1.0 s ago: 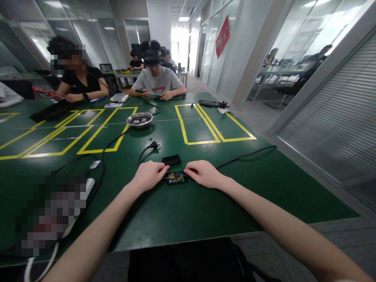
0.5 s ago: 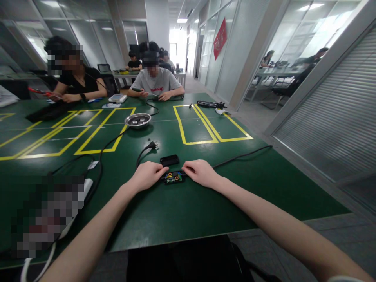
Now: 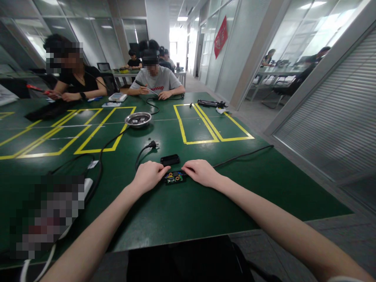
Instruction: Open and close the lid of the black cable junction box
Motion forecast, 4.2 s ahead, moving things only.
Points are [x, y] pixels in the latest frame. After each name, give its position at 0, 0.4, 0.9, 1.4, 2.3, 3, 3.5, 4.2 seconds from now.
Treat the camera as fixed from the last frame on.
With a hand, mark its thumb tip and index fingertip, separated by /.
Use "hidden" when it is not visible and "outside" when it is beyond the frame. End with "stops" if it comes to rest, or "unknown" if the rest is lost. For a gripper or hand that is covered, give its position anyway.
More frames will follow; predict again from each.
black junction box lid: [170, 160] [170, 160] [170, 160] [177, 167] [179, 176] [178, 173] stops
left hand: [169, 166]/[161, 179] [170, 166]/[161, 179] [164, 160]/[162, 161] [168, 167]/[169, 164] [173, 184]/[171, 176] [177, 181]/[175, 174] [180, 180]/[172, 174] [178, 178]/[178, 167]
right hand: [182, 169]/[183, 173] [181, 169]/[183, 173] [185, 161]/[183, 164] [186, 165]/[178, 166] [181, 184]/[174, 177] [181, 181]/[175, 171] [180, 179]/[175, 170] [180, 178]/[175, 169]

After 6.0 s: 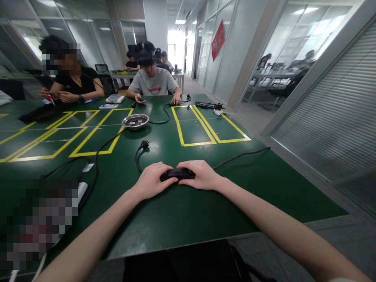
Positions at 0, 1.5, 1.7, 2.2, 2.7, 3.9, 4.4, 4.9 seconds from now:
black junction box lid: [177, 172] [239, 135] [234, 138] [231, 144] [232, 144] [173, 174] [177, 161] [175, 160]
black junction box base: [177, 177] [238, 138] [234, 142] [238, 140] [242, 139] [184, 182] [183, 184] [181, 184]
black power cable with circuit board: [177, 175] [239, 137] [234, 141] [236, 141] [243, 136] [185, 171] [187, 167] [185, 166]
left hand: [177, 178]/[175, 173] [171, 171]/[178, 165] [172, 173]/[178, 167] [173, 174]/[178, 170] [173, 175]/[178, 172] [178, 185]/[182, 167] [177, 192]/[179, 165] [177, 187]/[179, 164]
right hand: [179, 183]/[175, 169] [232, 139]/[240, 137] [230, 142]/[237, 138] [241, 138]/[246, 135] [234, 138]/[240, 135] [183, 177]/[181, 168] [191, 171]/[184, 166] [190, 168]/[187, 166]

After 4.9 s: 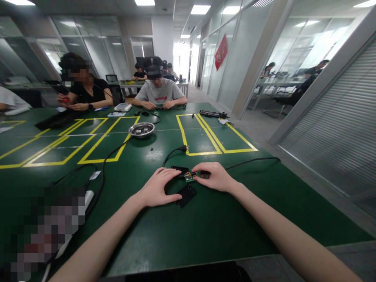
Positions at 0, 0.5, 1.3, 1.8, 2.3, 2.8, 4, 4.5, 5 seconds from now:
black power cable with circuit board: [190, 176] [192, 178] [183, 179] [182, 180] [181, 179] [182, 180] [185, 186] stops
left hand: [181, 198]/[184, 173] [179, 197]/[182, 173] [178, 188]/[181, 173] [179, 186]/[181, 174] [169, 179]/[169, 180] [170, 180]/[166, 182] [176, 195]/[174, 186] [174, 178]/[172, 183] [173, 179]/[170, 183]
right hand: [195, 178]/[191, 176] [194, 181]/[192, 176] [185, 181]/[190, 181] [185, 181]/[187, 180] [187, 179]/[186, 179] [189, 186]/[188, 179] [194, 179]/[193, 182] stops

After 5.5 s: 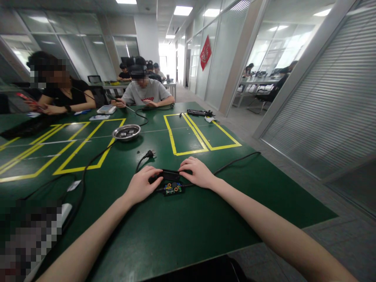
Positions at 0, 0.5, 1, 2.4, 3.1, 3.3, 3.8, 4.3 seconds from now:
black junction box lid: [171, 175] [171, 178] [172, 178] [175, 186] [174, 187] [175, 188] [175, 186] [173, 183]
left hand: [162, 177]/[163, 174] [162, 180]/[162, 173] [163, 181]/[164, 175] [171, 187]/[171, 186] [175, 197]/[161, 192] [175, 197]/[162, 194] [174, 195]/[163, 192] [173, 190]/[167, 186]
right hand: [179, 174]/[178, 173] [180, 178]/[174, 174] [178, 178]/[175, 174] [179, 194]/[172, 185] [178, 198]/[180, 188] [178, 198]/[182, 189] [176, 195]/[178, 187] [176, 191]/[175, 183]

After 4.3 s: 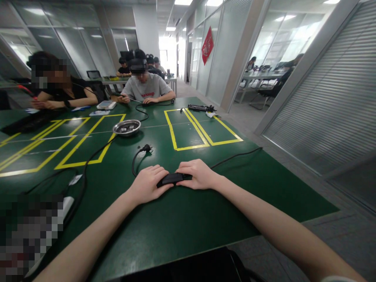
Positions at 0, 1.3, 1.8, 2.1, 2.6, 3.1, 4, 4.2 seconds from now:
black junction box lid: [173, 178] [175, 174] [174, 176] [203, 135] [227, 130] [219, 139] [222, 138] [222, 138]
black junction box base: [174, 183] [175, 180] [174, 180] [202, 139] [226, 134] [218, 142] [222, 141] [222, 141]
black power cable with circuit board: [174, 180] [175, 178] [174, 178] [202, 137] [227, 133] [219, 140] stops
left hand: [173, 184]/[168, 180] [173, 183]/[177, 170] [171, 183]/[174, 169] [168, 179]/[174, 165] [169, 180]/[175, 171] stops
right hand: [176, 185]/[176, 177] [175, 174]/[177, 171] [176, 182]/[170, 173] [202, 142]/[202, 136] [224, 136]/[228, 129] [217, 143]/[219, 136] [221, 141]/[223, 137] [221, 142]/[222, 137]

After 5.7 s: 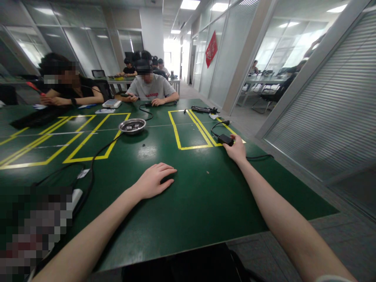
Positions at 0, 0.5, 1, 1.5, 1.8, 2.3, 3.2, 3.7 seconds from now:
black junction box lid: [226, 139] [230, 135] [227, 139] [227, 139] [210, 142] [174, 180] [173, 162] [174, 162]
black junction box base: [224, 143] [225, 146] [224, 145] [221, 143] [206, 148] [181, 203] [181, 187] [181, 187]
black power cable with circuit board: [224, 142] [225, 143] [224, 142] [228, 142] [210, 146] [176, 187] [190, 176] [180, 173]
left hand: [173, 180]/[178, 173] [173, 180]/[177, 175] [173, 180]/[177, 176] [173, 180]/[177, 177] [173, 180]/[177, 177] [179, 197]/[175, 182] [174, 182]/[175, 165] [174, 182]/[174, 164]
right hand: [223, 143]/[227, 137] [236, 136]/[234, 136] [226, 140]/[233, 135] [222, 144]/[227, 139] [206, 151]/[209, 143] [177, 200]/[169, 186] [197, 174]/[197, 167] [187, 171]/[194, 171]

